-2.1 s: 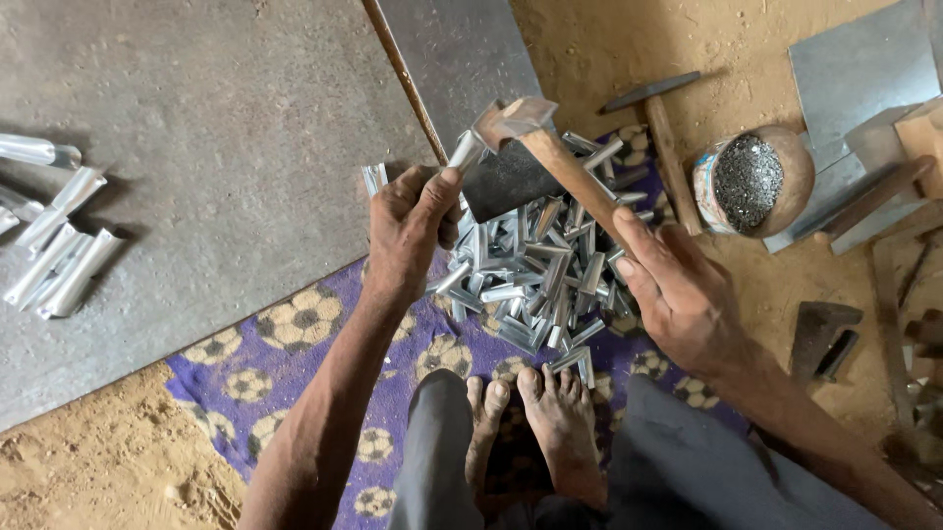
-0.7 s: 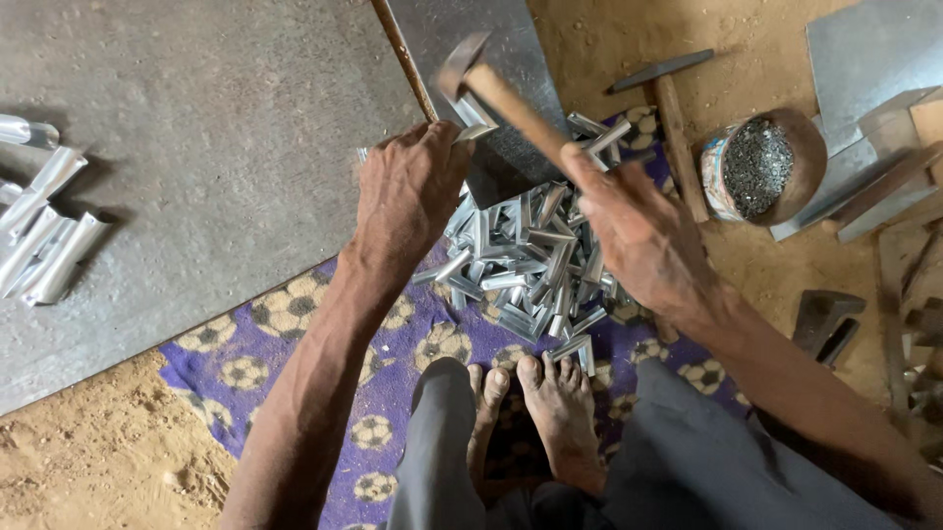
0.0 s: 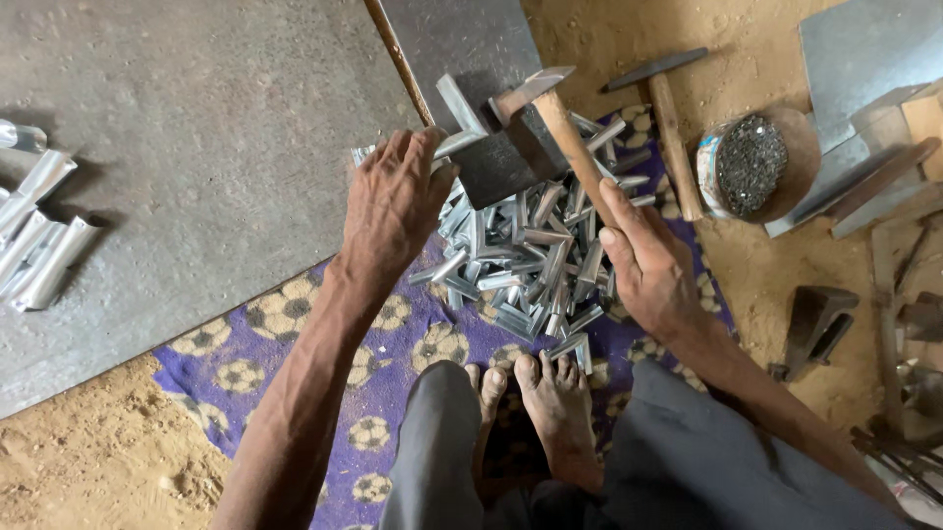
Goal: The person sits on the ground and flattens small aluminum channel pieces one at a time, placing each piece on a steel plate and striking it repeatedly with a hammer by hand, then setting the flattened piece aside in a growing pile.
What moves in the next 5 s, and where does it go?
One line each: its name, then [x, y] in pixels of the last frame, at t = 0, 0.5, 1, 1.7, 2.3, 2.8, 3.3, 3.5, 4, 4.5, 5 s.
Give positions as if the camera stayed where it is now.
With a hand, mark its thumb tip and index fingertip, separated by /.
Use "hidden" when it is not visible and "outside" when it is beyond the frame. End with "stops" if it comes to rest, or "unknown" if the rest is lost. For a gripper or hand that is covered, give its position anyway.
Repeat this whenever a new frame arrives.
wooden-handled hammer: [572, 147] [575, 171] [556, 119] [541, 119] [587, 135] [559, 161] [566, 139] [584, 152] [539, 166] [543, 147] [550, 154]
aluminum channel piece: [362, 155] hidden hidden [375, 181] [473, 132] [470, 144] [470, 138] [464, 134] [450, 130] [535, 263] [551, 274]
left hand: [461, 156]/[441, 139] [433, 111]/[414, 167] [432, 113]/[414, 158] [382, 204]/[368, 218] [453, 166]/[441, 185] [458, 172]/[440, 185] [453, 171]/[455, 194] [445, 168]/[453, 200] [437, 168]/[448, 200] [528, 261]/[504, 249] [533, 266]/[520, 261]
right hand: [606, 235]/[609, 189] [621, 254]/[627, 221] [594, 208]/[598, 164] [589, 210]/[590, 158] [626, 234]/[637, 192] [609, 244]/[613, 210] [616, 234]/[622, 192] [618, 230]/[633, 193] [589, 239]/[591, 198] [557, 283]/[560, 247] [548, 287]/[535, 248]

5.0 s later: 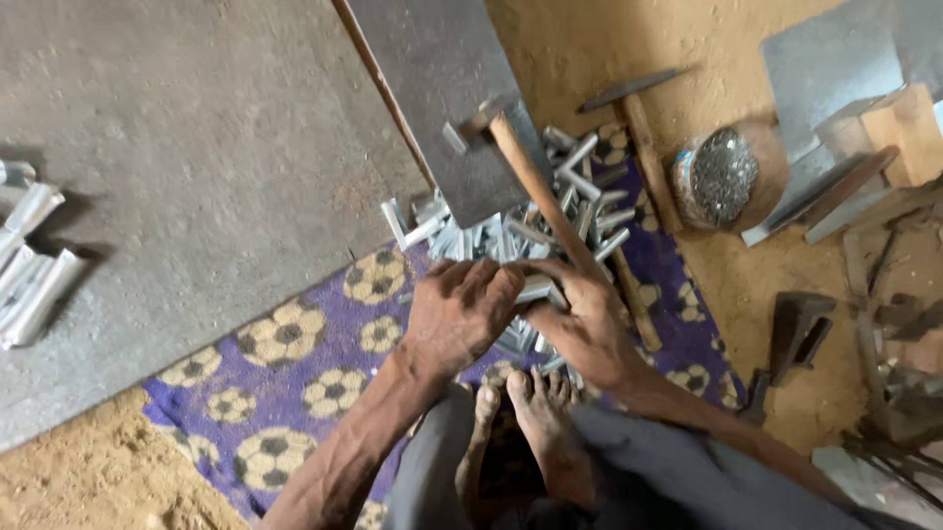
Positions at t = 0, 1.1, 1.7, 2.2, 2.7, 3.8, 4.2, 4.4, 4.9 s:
wooden-handled hammer: [533, 183] [533, 183] [603, 173] [687, 173] [568, 220] [591, 187] [576, 203] [600, 217] [536, 179]
aluminum channel piece: [538, 290] [527, 237] [466, 178] [463, 173] [462, 169] [466, 165] [447, 141] [453, 153] [452, 153]
left hand: [520, 283]/[508, 278] [516, 250]/[517, 208] [460, 193]/[458, 227] [461, 202]/[454, 189] [464, 204]/[460, 192] [462, 198]/[455, 192] [425, 176]/[431, 194] [426, 163]/[420, 207] [433, 171]/[415, 215]
right hand: [536, 303]/[522, 265] [557, 262]/[561, 185] [642, 260]/[661, 215] [699, 289]/[726, 242] [613, 291]/[618, 257] [621, 282]/[627, 242] [610, 280]/[617, 239] [619, 291]/[633, 257] [595, 251]/[587, 216]

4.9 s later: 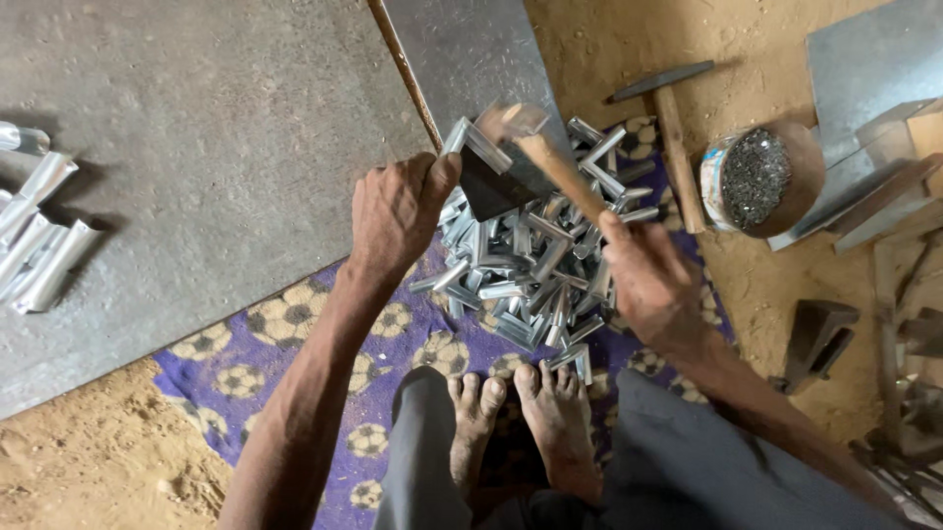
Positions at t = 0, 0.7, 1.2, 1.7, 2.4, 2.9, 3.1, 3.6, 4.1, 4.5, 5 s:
wooden-handled hammer: [560, 172] [558, 140] [589, 178] [591, 191] [619, 140] [617, 135] [612, 154] [606, 148] [593, 150] [582, 152] [579, 181]
aluminum channel piece: [473, 140] [512, 179] hidden hidden hidden hidden hidden hidden hidden hidden hidden
aluminum channel piece: hidden hidden outside outside outside [52, 122] [145, 114] [403, 181] stops
aluminum channel piece: hidden hidden outside outside outside outside outside outside [215, 157] [308, 141] [308, 141]
aluminum channel piece: hidden hidden outside outside outside outside [103, 170] [322, 172] stops
aluminum channel piece: hidden hidden outside outside outside outside [114, 202] [335, 209] stops
aluminum channel piece: [22, 138] [22, 138] [22, 138] [22, 138] [22, 138] outside [208, 150] [283, 269] stops
aluminum channel piece: [37, 190] [37, 190] [37, 190] [37, 190] [37, 190] [37, 190] [103, 224] [232, 255] stops
aluminum channel piece: [22, 253] [22, 253] [22, 253] [22, 253] [22, 253] [22, 253] [28, 256] [178, 301] stops
aluminum channel piece: [57, 266] [57, 266] [57, 266] [57, 266] [57, 266] [57, 266] [49, 288] [149, 326] stops
left hand: [452, 159]/[431, 202] [486, 198]/[468, 230] [425, 298]/[410, 298] [300, 356]/[267, 324] outside outside [213, 178]/[173, 122] outside [270, 193]/[246, 161] outside [93, 23]/[99, 18]
right hand: [615, 250]/[610, 214] [608, 231]/[606, 179] [622, 254]/[624, 201] [625, 258]/[620, 199] [639, 225]/[643, 184] [640, 223]/[655, 187] [633, 230]/[652, 198] [614, 219]/[636, 182] unknown

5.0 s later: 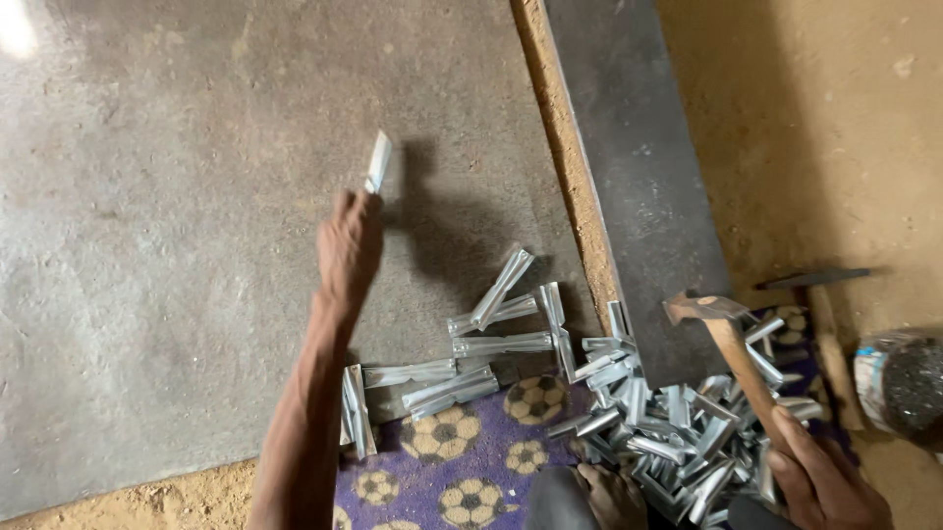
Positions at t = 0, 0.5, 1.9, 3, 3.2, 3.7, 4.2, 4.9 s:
wooden-handled hammer: [740, 365] [753, 405] [738, 419] [732, 367] [736, 389] [739, 357] [770, 386] [770, 386]
aluminum channel piece: [558, 330] hidden [633, 302] [616, 318] [615, 318] [588, 359] [642, 453] [672, 471]
aluminum channel piece: [377, 165] [542, 333] [579, 328] stops
left hand: [369, 192]/[372, 188] [507, 379]/[510, 344] [623, 354]/[606, 344] [613, 349]/[623, 380] [614, 349]/[623, 382] [615, 390]/[602, 377] [656, 456]/[662, 438] [666, 469]/[687, 446]
right hand: [763, 452]/[771, 418] [589, 490]/[595, 456] [788, 481]/[799, 450] [784, 454]/[780, 424] [780, 464]/[772, 436] [751, 445]/[771, 419] [675, 487]/[661, 445] [691, 514]/[659, 480]

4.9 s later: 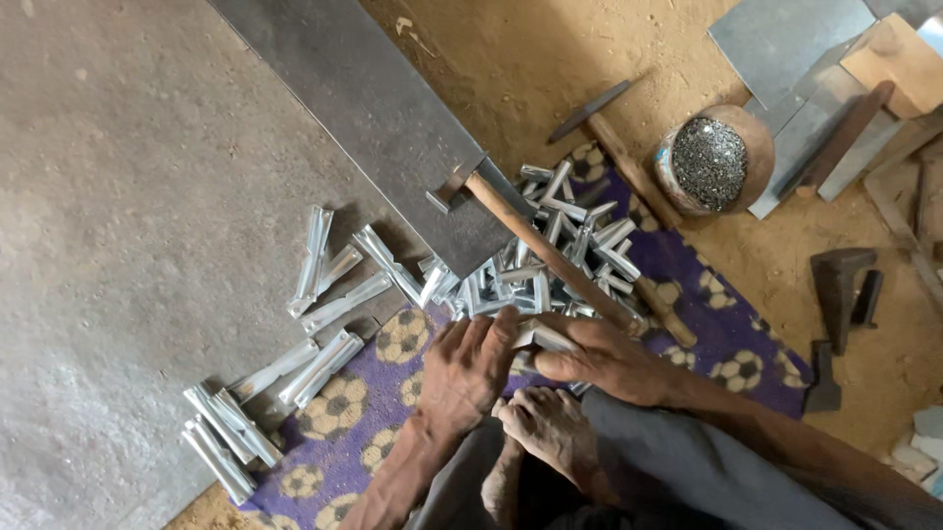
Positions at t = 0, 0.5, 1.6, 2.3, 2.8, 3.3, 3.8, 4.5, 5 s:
wooden-handled hammer: [523, 231] [523, 231] [530, 226] [538, 222] [523, 205] [499, 221] [552, 225] [522, 251] [542, 212]
aluminum channel piece: [542, 336] [522, 276] [436, 231] [441, 223] [442, 217] [444, 221] [443, 224] [424, 218] [427, 221]
left hand: [512, 337]/[513, 310] [510, 314]/[507, 287] [436, 247]/[447, 277] [445, 251]/[442, 243] [450, 242]/[447, 246] [448, 244]/[446, 247] [455, 257]/[440, 242] [419, 233]/[410, 279] [419, 233]/[412, 270]
right hand: [537, 364]/[520, 350] [524, 290]/[520, 252] [604, 298]/[594, 242] [613, 303]/[606, 258] [602, 282]/[592, 238] [596, 282]/[575, 239] [606, 294]/[598, 249] [608, 302]/[592, 274] [585, 269]/[576, 237]

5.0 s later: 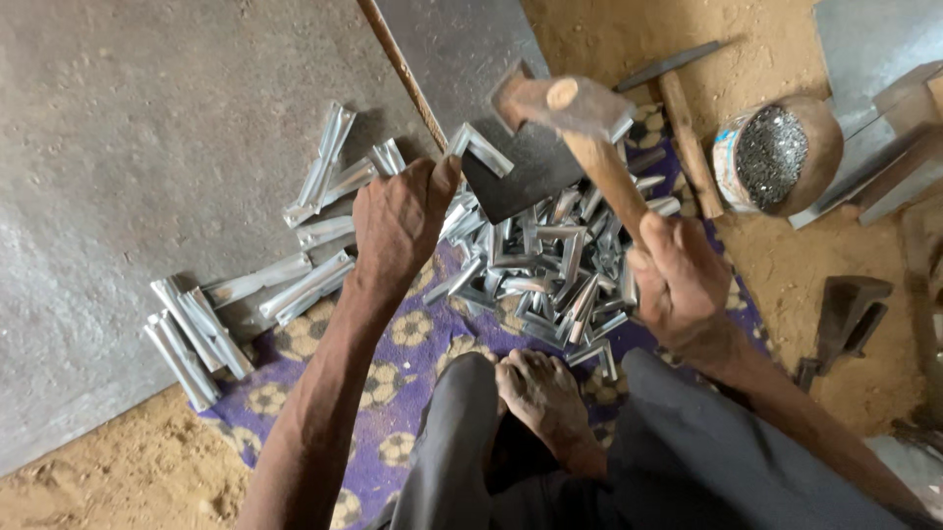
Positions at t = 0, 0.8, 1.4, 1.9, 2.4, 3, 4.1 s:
wooden-handled hammer: [604, 166] [586, 140] [590, 159] [545, 207] [581, 179] [567, 173] [567, 181]
aluminum channel piece: [476, 146] [602, 243] [665, 221] stops
aluminum channel piece: [323, 160] [323, 160] [440, 145] [495, 154] [490, 168] [488, 170] [468, 155]
left hand: [455, 159]/[433, 199] [456, 172]/[442, 172] [415, 187]/[409, 153] [471, 201]/[461, 199] [470, 204]/[462, 192] [471, 197]/[462, 209] [448, 187]/[459, 215]
right hand: [626, 240]/[633, 203] [637, 233]/[636, 183] [628, 246]/[634, 201] [611, 278]/[613, 242] [629, 263]/[632, 222] [632, 263]/[636, 224] [613, 264]/[612, 219]

